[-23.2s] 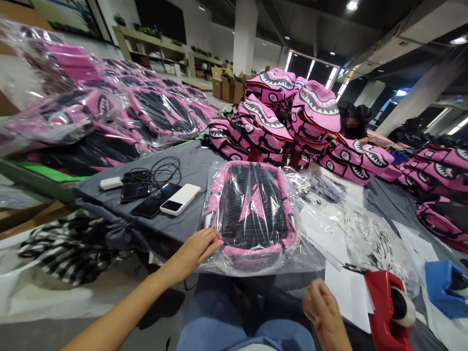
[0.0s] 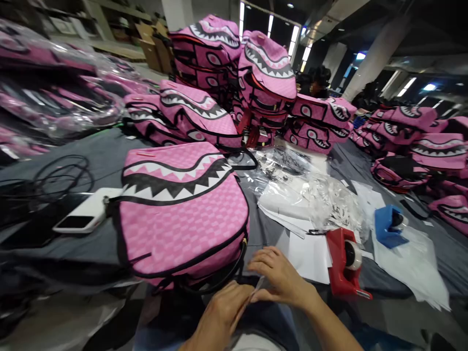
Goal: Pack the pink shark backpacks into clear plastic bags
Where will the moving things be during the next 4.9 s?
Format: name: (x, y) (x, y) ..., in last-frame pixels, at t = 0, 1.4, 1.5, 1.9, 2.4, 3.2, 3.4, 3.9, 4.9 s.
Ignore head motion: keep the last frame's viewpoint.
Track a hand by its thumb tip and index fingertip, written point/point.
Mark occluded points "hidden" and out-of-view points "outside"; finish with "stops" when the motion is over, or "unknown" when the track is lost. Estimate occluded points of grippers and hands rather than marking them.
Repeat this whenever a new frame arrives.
pink shark backpack: (183, 210) (183, 210) (183, 210) (183, 210) (181, 212) (166, 210) (147, 205) (153, 215) (175, 216)
white tissue paper sheet: (252, 295) (229, 279) (226, 276) (230, 267) (213, 282) (188, 293) (132, 304) (124, 279) (197, 296)
left hand: (249, 299)/(257, 299) (204, 294)/(211, 289) (204, 295)/(212, 289) (211, 294)/(220, 287) (200, 293)/(204, 287) (152, 290)/(170, 287) (122, 297)/(132, 278) (114, 263)/(137, 241) (171, 304)/(179, 298)
right hand: (251, 295)/(250, 273) (253, 252)/(257, 256) (248, 246)/(253, 250) (249, 252)/(250, 249) (240, 263)/(244, 263) (228, 265)/(228, 254) (211, 255)/(219, 233) (214, 226)/(220, 228) (227, 283)/(225, 271)

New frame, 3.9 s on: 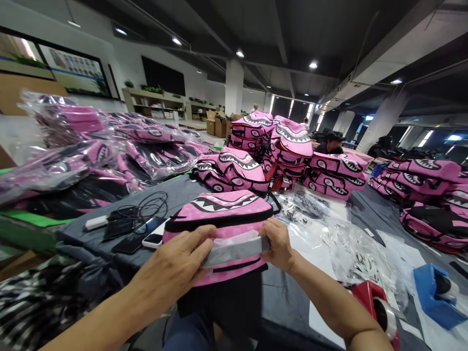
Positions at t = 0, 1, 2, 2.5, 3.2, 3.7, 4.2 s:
pink shark backpack: (219, 234) (222, 241) hidden hidden (222, 242) stops
white tissue paper sheet: (234, 251) (234, 314) hidden hidden (230, 331) (249, 321) (254, 307)
left hand: (206, 257)/(214, 248) (207, 322)/(214, 317) unknown
right hand: (259, 243)/(262, 246) (252, 313)/(251, 300) unknown

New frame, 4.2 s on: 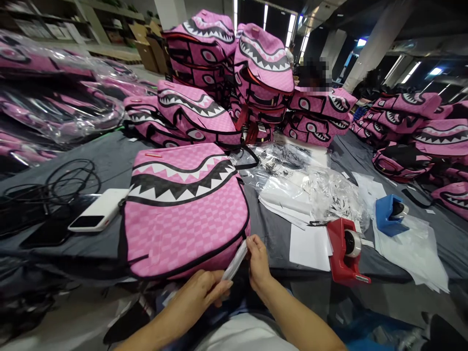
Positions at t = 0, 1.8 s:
right hand: (247, 238)/(248, 249) (357, 267)/(351, 263)

